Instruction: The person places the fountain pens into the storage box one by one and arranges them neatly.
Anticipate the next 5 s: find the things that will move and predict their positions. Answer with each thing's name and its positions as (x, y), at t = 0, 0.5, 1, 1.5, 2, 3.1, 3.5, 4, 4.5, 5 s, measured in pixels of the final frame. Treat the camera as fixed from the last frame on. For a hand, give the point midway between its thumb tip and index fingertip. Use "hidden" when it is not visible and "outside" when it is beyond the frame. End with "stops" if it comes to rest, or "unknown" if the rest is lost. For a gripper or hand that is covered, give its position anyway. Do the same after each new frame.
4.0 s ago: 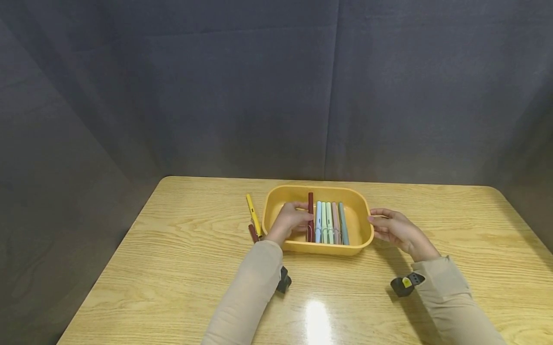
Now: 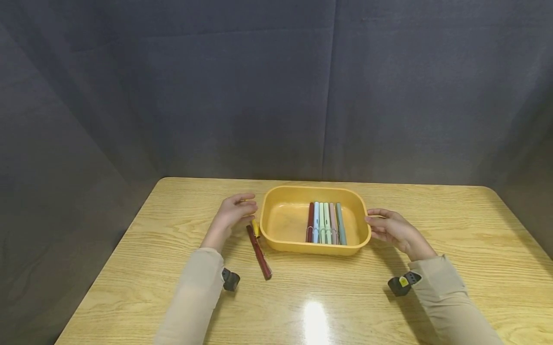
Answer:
dark red fountain pen: (258, 252) (258, 252) (258, 252) (258, 252) (259, 253) (252, 252) (248, 249) (248, 249) (248, 249) (246, 242)
left hand: (258, 200) (249, 210) (248, 218) (250, 222) (254, 224) (251, 224) (246, 221) (246, 225) (247, 229) (248, 224)

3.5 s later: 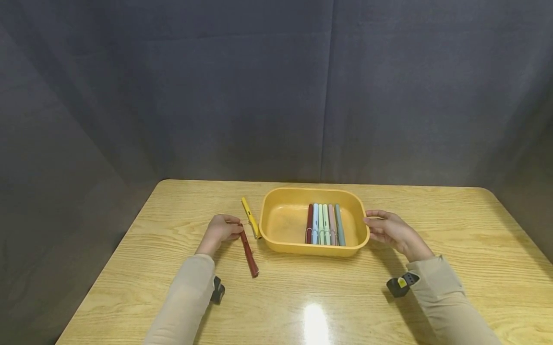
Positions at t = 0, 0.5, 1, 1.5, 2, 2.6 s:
dark red fountain pen: (248, 250) (247, 251) (248, 250) (246, 244) (242, 224) (258, 202)
left hand: (245, 222) (245, 227) (247, 231) (248, 226) (242, 208) (255, 189)

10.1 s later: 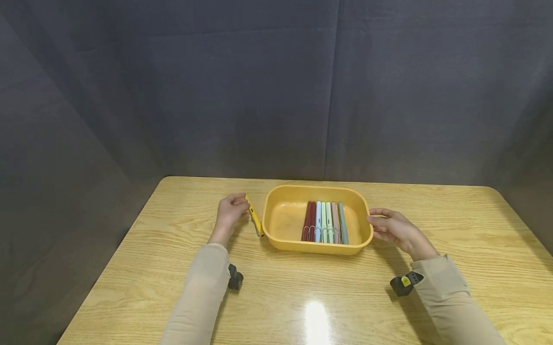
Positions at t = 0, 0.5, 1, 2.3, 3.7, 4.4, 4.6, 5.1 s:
left hand: (250, 198) (250, 205) (254, 208) (256, 211) (256, 215) (255, 213) (255, 211) (254, 207)

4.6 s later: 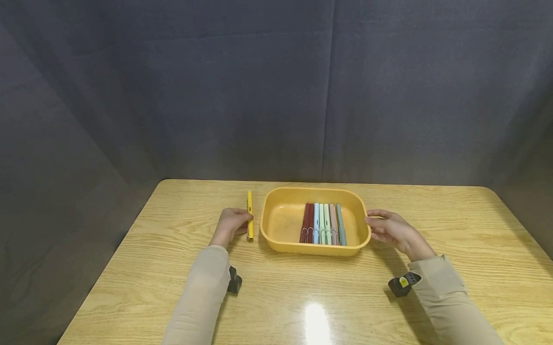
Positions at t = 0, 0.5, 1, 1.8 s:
yellow fountain pen: (251, 216) (249, 211) (244, 205) (242, 193)
left hand: (253, 213) (252, 209) (249, 204) (246, 191)

